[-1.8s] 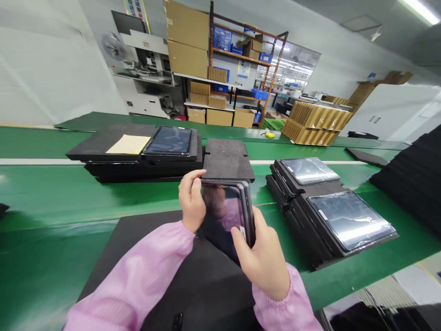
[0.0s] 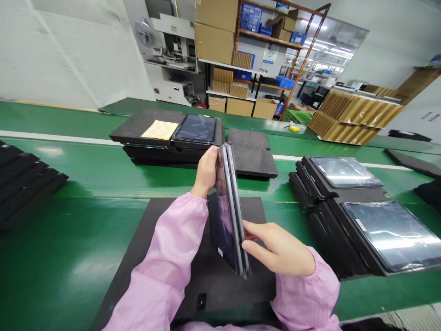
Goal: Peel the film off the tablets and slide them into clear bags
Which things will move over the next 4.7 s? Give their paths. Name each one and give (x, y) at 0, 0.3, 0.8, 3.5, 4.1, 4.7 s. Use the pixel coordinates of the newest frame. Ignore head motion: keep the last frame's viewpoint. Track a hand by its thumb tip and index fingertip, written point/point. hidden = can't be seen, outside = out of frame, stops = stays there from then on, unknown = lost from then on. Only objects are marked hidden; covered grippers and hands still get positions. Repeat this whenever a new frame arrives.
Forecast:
grey tablet with film: (237, 210) (237, 210) (238, 212) (232, 218) stops
left hand: (218, 144)/(221, 159) (218, 144)/(221, 160) (221, 145)/(223, 162) (221, 148)/(230, 155) (219, 145)/(229, 152) (216, 145)/(227, 151)
right hand: (241, 243)/(226, 237) (241, 246)/(225, 233) (240, 255)/(229, 222) (230, 239)/(228, 203) (240, 229)/(227, 203) (240, 229)/(224, 203)

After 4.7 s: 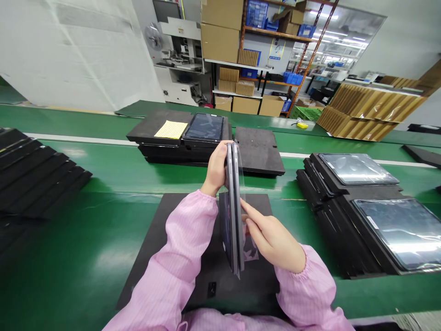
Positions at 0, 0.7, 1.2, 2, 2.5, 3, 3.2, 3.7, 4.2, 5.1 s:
grey tablet with film: (230, 211) (229, 210) (232, 211) (241, 221) (255, 244) (262, 250) (263, 252) (261, 216) (245, 211) (253, 213)
grey tablet with film: (238, 210) (238, 206) (241, 206) (257, 217) (275, 243) (281, 251) (282, 253) (296, 211) (262, 211) (279, 217)
left hand: (224, 142)/(234, 148) (222, 141)/(233, 146) (223, 142)/(234, 147) (241, 153)/(251, 156) (274, 212)/(282, 178) (284, 199)/(288, 185) (288, 202)/(290, 188) (245, 150)/(239, 144) (235, 142)/(228, 170) (254, 153)/(242, 178)
right hand: (247, 222)/(232, 198) (246, 216)/(231, 198) (248, 216)/(233, 198) (255, 220)/(238, 214) (277, 204)/(262, 182) (284, 202)/(269, 193) (284, 205)/(270, 200) (275, 210)/(287, 191) unknown

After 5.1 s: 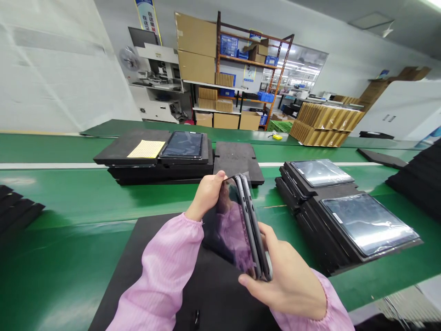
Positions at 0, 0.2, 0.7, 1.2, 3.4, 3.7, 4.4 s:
grey tablet with film: (231, 225) (231, 225) (233, 226) (226, 239) (190, 269) (168, 264) (161, 265)
grey tablet with film: (255, 225) (255, 225) (259, 224) (229, 226) (199, 253) (208, 251) (232, 247)
left hand: (226, 169)/(219, 192) (227, 169)/(220, 192) (228, 169)/(220, 192) (159, 229)/(172, 217) (186, 280)/(183, 265) (155, 284)/(155, 270) (126, 315)/(128, 298)
right hand: (245, 274)/(245, 225) (245, 274)/(244, 226) (249, 261)/(247, 223) (249, 253)/(239, 233) (235, 264)/(233, 258) unknown

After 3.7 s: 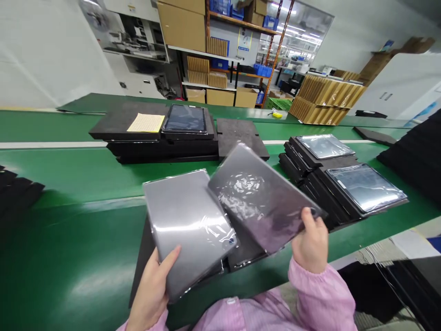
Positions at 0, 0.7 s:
grey tablet with film: (227, 216) (248, 212)
left hand: (183, 242)/(177, 234) (162, 267)/(160, 254)

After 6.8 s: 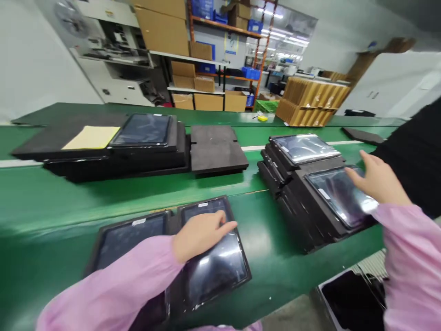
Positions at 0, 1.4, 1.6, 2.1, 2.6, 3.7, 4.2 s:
clear protective film: (131, 253) (131, 253) (83, 273) (117, 284) hidden (123, 281) (123, 281)
clear protective film: (214, 253) (214, 253) (214, 253) (214, 253) (214, 253) (214, 253) (207, 238)
left hand: (231, 223)/(223, 230) outside outside outside outside/(70, 327) (199, 312)/(209, 288) (179, 279)/(182, 288)
right hand: (339, 167)/(349, 151) (182, 258)/(175, 244) (181, 255)/(179, 241) (148, 266)/(156, 238) unknown

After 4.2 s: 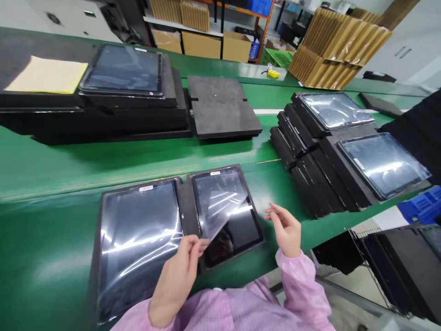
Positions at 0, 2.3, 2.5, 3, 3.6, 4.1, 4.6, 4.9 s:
grey tablet with film: (140, 246) (140, 246) (140, 246) (140, 246) (150, 256) (136, 255) (136, 265) (169, 188)
grey tablet with film: (226, 213) (226, 213) (226, 213) (227, 213) (153, 246) (143, 246) (144, 254) (166, 215)
clear protective film: (222, 206) hidden (226, 214) (227, 213) (151, 248) (139, 249) (142, 255) (165, 215)
left hand: (199, 243)/(202, 249) (203, 255)/(193, 229) (202, 253)/(193, 229) (204, 246)/(202, 223) (111, 280)/(122, 246) (91, 258)/(100, 242) (107, 256)/(105, 247) (117, 228)/(116, 225)

